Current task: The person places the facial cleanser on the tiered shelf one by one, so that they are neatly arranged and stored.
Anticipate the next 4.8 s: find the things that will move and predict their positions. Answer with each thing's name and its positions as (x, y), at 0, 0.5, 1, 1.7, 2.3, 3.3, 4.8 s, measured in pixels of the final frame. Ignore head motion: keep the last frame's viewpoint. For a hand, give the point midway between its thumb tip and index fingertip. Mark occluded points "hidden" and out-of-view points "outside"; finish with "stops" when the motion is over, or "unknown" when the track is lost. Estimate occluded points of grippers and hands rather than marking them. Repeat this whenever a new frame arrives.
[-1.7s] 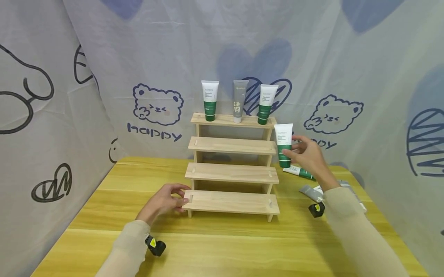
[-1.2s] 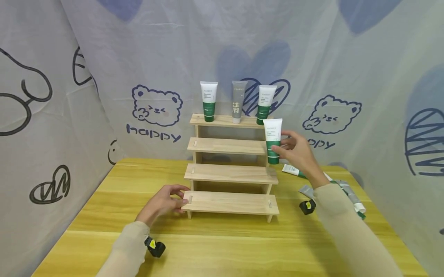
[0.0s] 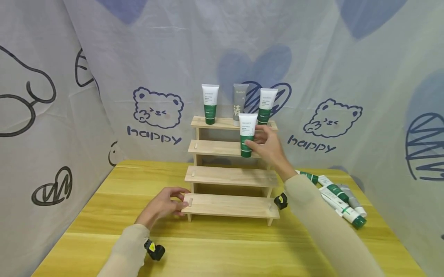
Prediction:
white and green cleanser tube: (247, 135) (239, 133) (234, 132) (229, 132) (225, 133) stops
right hand: (247, 135) (239, 134) (234, 133) (229, 133) (225, 133) stops

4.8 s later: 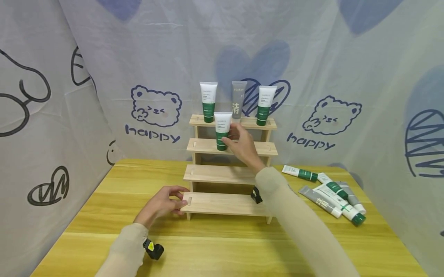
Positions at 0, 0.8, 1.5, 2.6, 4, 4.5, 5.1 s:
white and green cleanser tube: (300, 173) (300, 173) (300, 173) (297, 172) (298, 163) (298, 157) (296, 150)
right hand: (224, 133) (258, 133) (293, 150) (299, 172) (299, 171) (299, 165) (296, 159)

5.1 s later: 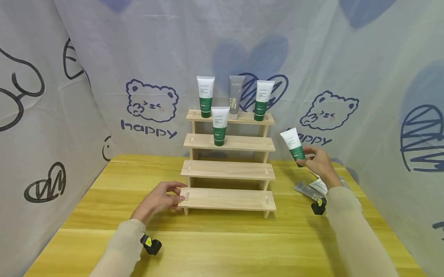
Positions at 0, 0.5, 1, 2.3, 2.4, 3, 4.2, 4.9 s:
white and green cleanser tube: (294, 146) (289, 141) (283, 137) (267, 127) (265, 128) (257, 126) (247, 127) (247, 127)
right hand: (293, 155) (289, 150) (283, 146) (264, 138) (263, 139) (254, 136) (245, 137) (251, 137)

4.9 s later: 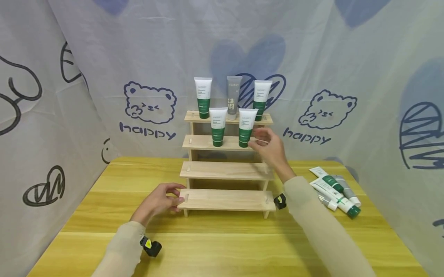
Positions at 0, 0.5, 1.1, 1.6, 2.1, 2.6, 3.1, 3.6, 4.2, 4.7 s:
gray cleanser tube: (325, 200) (325, 200) (325, 200) (325, 200) (314, 199) (313, 199) (311, 197) (303, 180) (287, 164) (263, 158)
right hand: (250, 137) (275, 145) (299, 174) (312, 188) (311, 192) (309, 193) (306, 192) (297, 179) (282, 164) (260, 159)

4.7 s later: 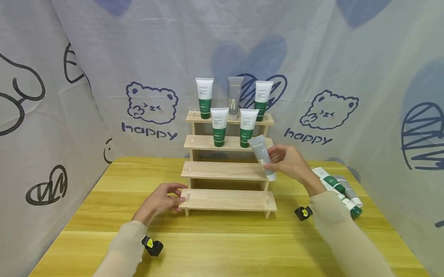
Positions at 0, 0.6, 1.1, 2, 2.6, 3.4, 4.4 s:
gray cleanser tube: (264, 157) (237, 152) (222, 150) (203, 152) stops
right hand: (261, 159) (236, 154) (221, 152) (203, 153) (203, 154) (203, 154) (275, 159)

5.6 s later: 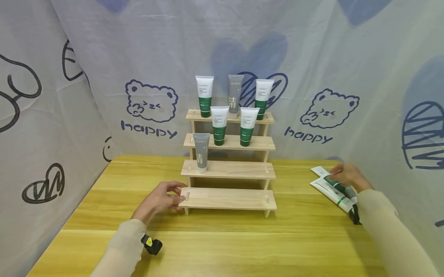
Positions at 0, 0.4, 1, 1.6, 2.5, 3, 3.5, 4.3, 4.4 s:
white and green cleanser tube: (327, 178) (327, 177) (326, 177) (324, 176) (311, 156) (299, 155) (290, 156) (267, 156) (264, 157)

